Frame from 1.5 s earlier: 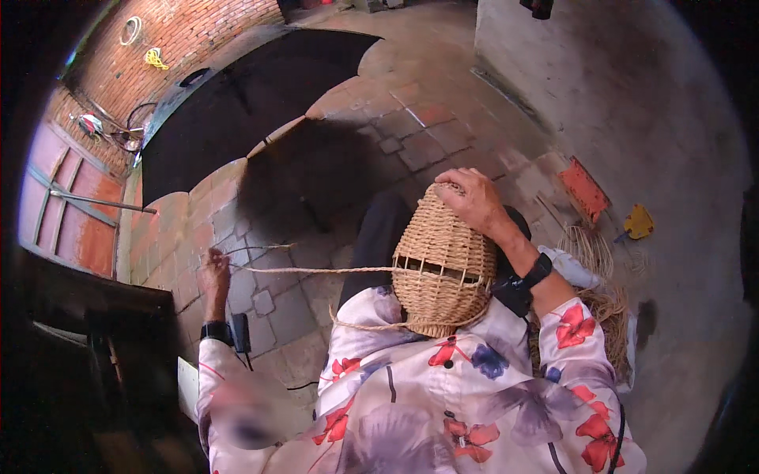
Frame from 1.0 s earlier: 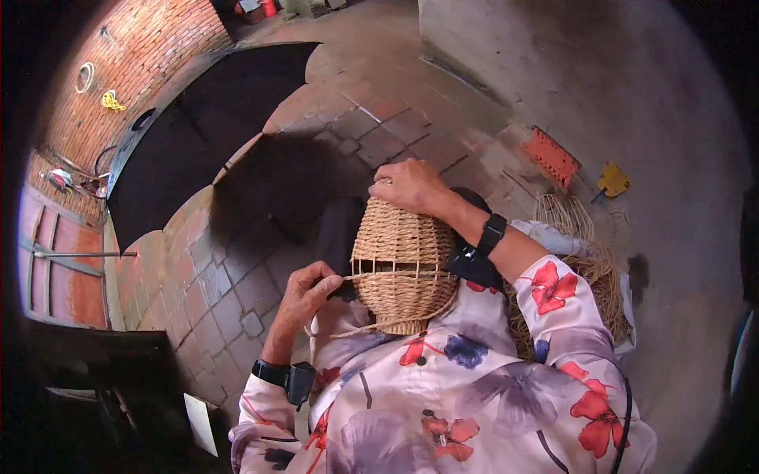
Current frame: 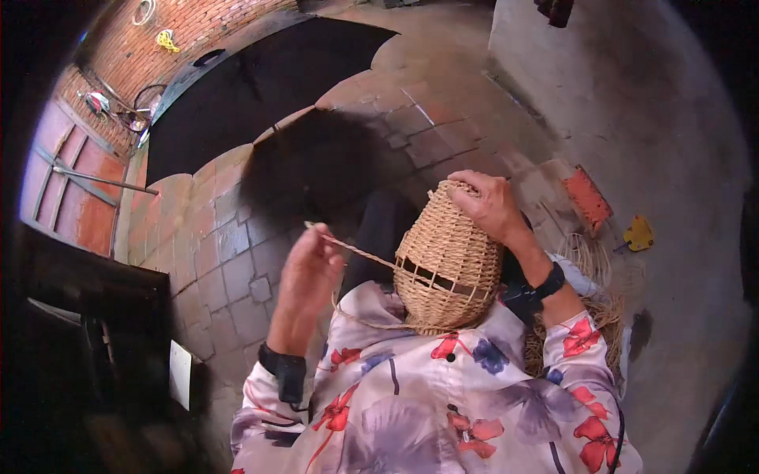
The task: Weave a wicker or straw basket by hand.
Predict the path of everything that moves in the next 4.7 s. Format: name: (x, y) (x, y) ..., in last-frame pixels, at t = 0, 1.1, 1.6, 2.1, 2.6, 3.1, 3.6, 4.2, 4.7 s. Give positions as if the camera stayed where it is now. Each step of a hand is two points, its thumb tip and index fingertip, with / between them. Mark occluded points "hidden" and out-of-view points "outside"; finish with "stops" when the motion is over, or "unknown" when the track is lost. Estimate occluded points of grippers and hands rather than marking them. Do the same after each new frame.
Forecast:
woven straw basket: (448, 258) (442, 253) (439, 255) (430, 244) (427, 241) (430, 244) (426, 250) stops
twisted straw weaving strand: (358, 251) (366, 240) (319, 281) (348, 251) (351, 228) (360, 205) (360, 205) (354, 228) (350, 231)
left hand: (310, 229)/(324, 225) (401, 265)/(396, 271) (257, 276)/(255, 290) (359, 265)/(368, 272) (373, 242)/(378, 247) (386, 241)/(381, 227) (395, 255)/(396, 240) (389, 249)/(379, 228) (381, 252)/(375, 232)
right hand: (454, 190)/(454, 179) (441, 173)/(442, 168) (446, 176)/(446, 174) (454, 173)/(451, 165) (454, 172)/(451, 162) (454, 174)/(451, 163) (434, 166)/(434, 165) (429, 172)/(432, 168) (429, 172)/(430, 168)

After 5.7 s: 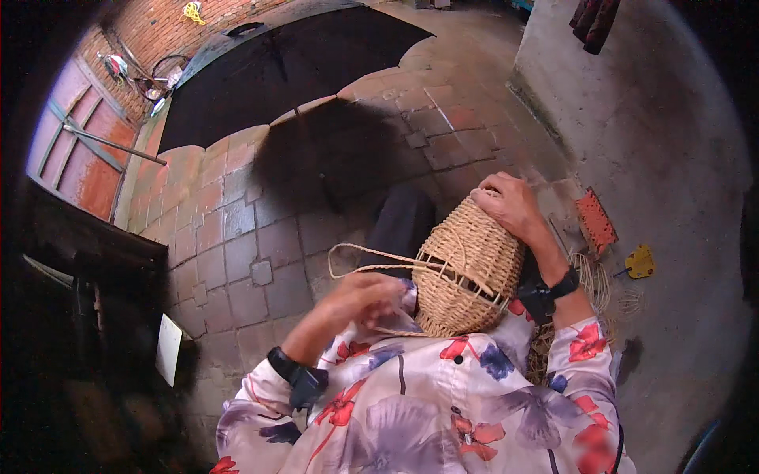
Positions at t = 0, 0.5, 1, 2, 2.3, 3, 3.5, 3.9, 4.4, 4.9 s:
woven straw basket: (468, 267) (463, 254) (461, 256) (462, 246) (467, 238) (456, 245) (460, 244) (460, 242) (459, 242) (449, 248)
twisted straw weaving strand: (370, 267) (361, 240) (375, 260) (427, 234) (369, 222) (376, 217) (394, 268) (389, 264) (423, 283) (311, 238)
left hand: (395, 286)/(401, 291) (326, 201)/(328, 206) (269, 237)/(272, 229) (417, 249)/(417, 249) (416, 250)/(409, 245) (342, 210)/(349, 212) (406, 237)/(405, 241) (409, 241)/(403, 242) (421, 248)/(416, 254) (208, 209)/(210, 210)
right hand: (478, 198)/(482, 189) (492, 191)/(494, 183) (490, 189)/(492, 182) (495, 189)/(497, 178) (493, 188)/(497, 173) (486, 178)/(488, 176) (488, 179)/(490, 177) (487, 178)/(489, 175) (475, 169)/(475, 167) (463, 176)/(465, 173)

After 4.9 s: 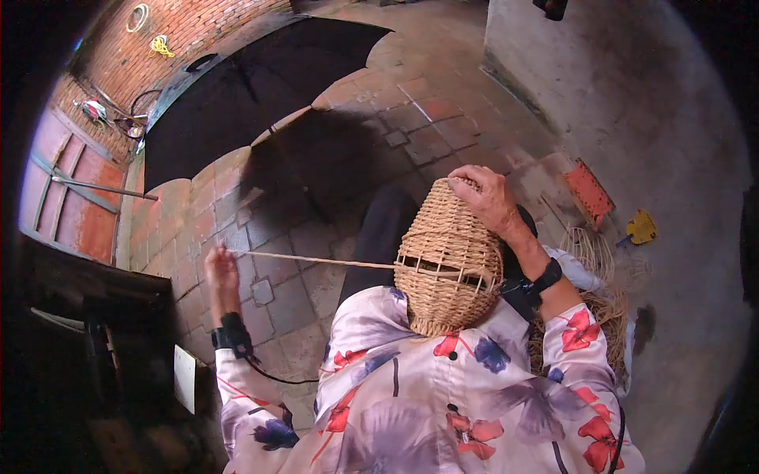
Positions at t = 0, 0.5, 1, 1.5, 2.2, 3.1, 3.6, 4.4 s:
woven straw basket: (448, 258) (451, 259) (451, 259) (456, 259) (460, 256) (461, 247) stops
twisted straw weaving strand: (314, 260) (384, 256) (381, 250) (358, 248) (436, 270) (439, 295) (362, 253) (393, 287)
left hand: (211, 244)/(214, 245) (394, 271)/(393, 260) (375, 262)/(376, 262) (310, 264)/(315, 259) (402, 249)/(405, 248) (425, 272)/(422, 279) (314, 241)/(322, 243) (405, 258)/(402, 262)
right hand: (453, 185)/(456, 180) (454, 183)/(456, 181) (451, 185)/(458, 182) (457, 190)/(460, 183) (481, 192)/(484, 180) (478, 185)/(481, 179) (458, 183)/(460, 173) (459, 184)/(460, 171)

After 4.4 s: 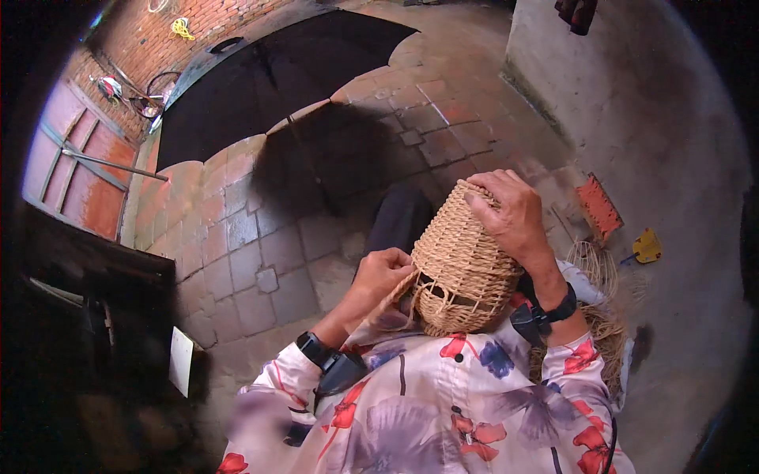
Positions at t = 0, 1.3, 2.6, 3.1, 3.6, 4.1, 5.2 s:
woven straw basket: (466, 261) (454, 264) (443, 268) (446, 269) (469, 275) (467, 274) (439, 259)
twisted straw weaving strand: (397, 293) (407, 303) (341, 240) (382, 246) (375, 233) (358, 223) (381, 272)
left hand: (412, 264)/(408, 268) (407, 266)/(397, 270) (275, 200)/(275, 202) (391, 270)/(394, 262) (399, 311)/(403, 301) (303, 194)/(309, 180) (555, 269)/(555, 176)
right hand: (474, 196)/(476, 182) (447, 193)/(456, 187) (441, 196)/(449, 187) (418, 209)/(423, 205) (483, 218)/(476, 213) (470, 217)/(466, 215) (549, 130)/(478, 87)

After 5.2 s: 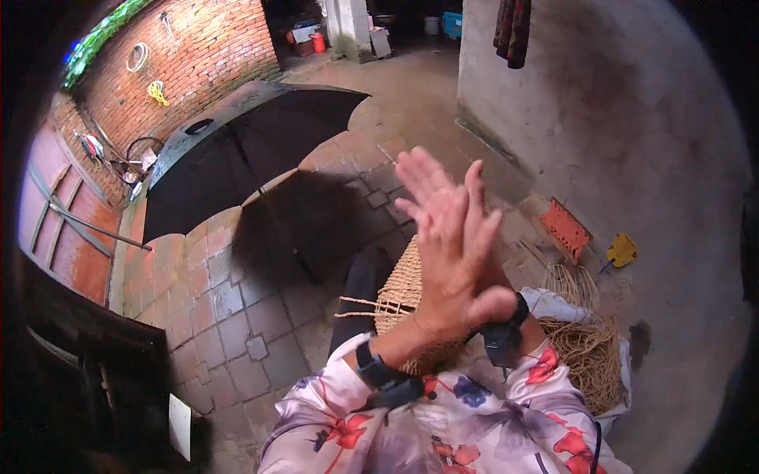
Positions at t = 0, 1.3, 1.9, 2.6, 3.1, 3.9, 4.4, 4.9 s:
woven straw basket: (406, 296) (426, 312) (428, 313) (421, 312) (417, 308) stops
twisted straw weaving strand: (359, 314) (361, 297) (369, 274) (335, 338) (373, 317) (327, 310) (367, 325) (343, 306)
left hand: (506, 284)/(489, 209) (390, 316)/(390, 321) (395, 323)/(390, 299) (263, 319)/(255, 315) (357, 310)/(364, 311) (300, 305)/(307, 299) (352, 332)/(361, 339) (379, 314)/(376, 312)
right hand: (479, 173)/(420, 150) (416, 246)/(414, 239) (413, 247)/(416, 241) (417, 246)/(416, 238) stops

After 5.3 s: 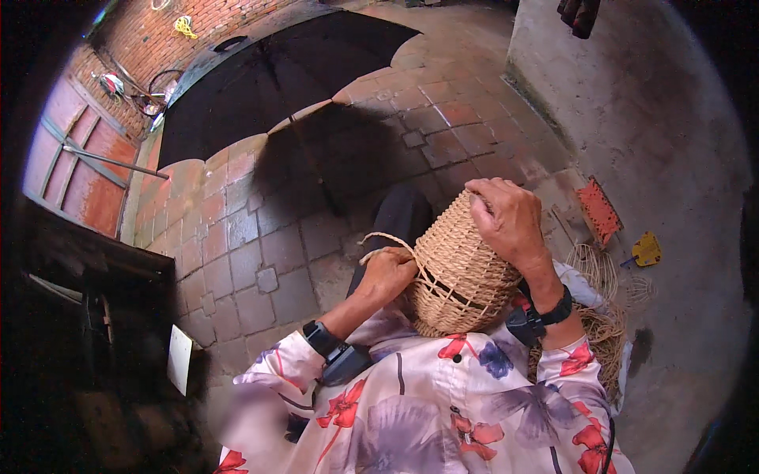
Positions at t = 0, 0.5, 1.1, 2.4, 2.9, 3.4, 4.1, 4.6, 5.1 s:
woven straw basket: (465, 263) (462, 265) (462, 266) (452, 261) (454, 261) (449, 257) stops
twisted straw weaving strand: (377, 251) (409, 256) (382, 288) (397, 255) (405, 232) (397, 231) (390, 228) (396, 223) (385, 241)
left hand: (413, 266)/(410, 273) (406, 249)/(410, 257) (365, 262)/(369, 265) (387, 252)/(386, 261) (392, 253)/(392, 258) (381, 228)/(387, 236) (404, 252)/(401, 261) stops
right hand: (477, 199)/(473, 185) (473, 192)/(473, 182) (477, 194)/(476, 183) (478, 187)/(475, 181) (484, 186)/(481, 182) (486, 187)/(483, 181) (483, 184)/(481, 178) (469, 172)/(470, 169) (461, 184)/(463, 182)

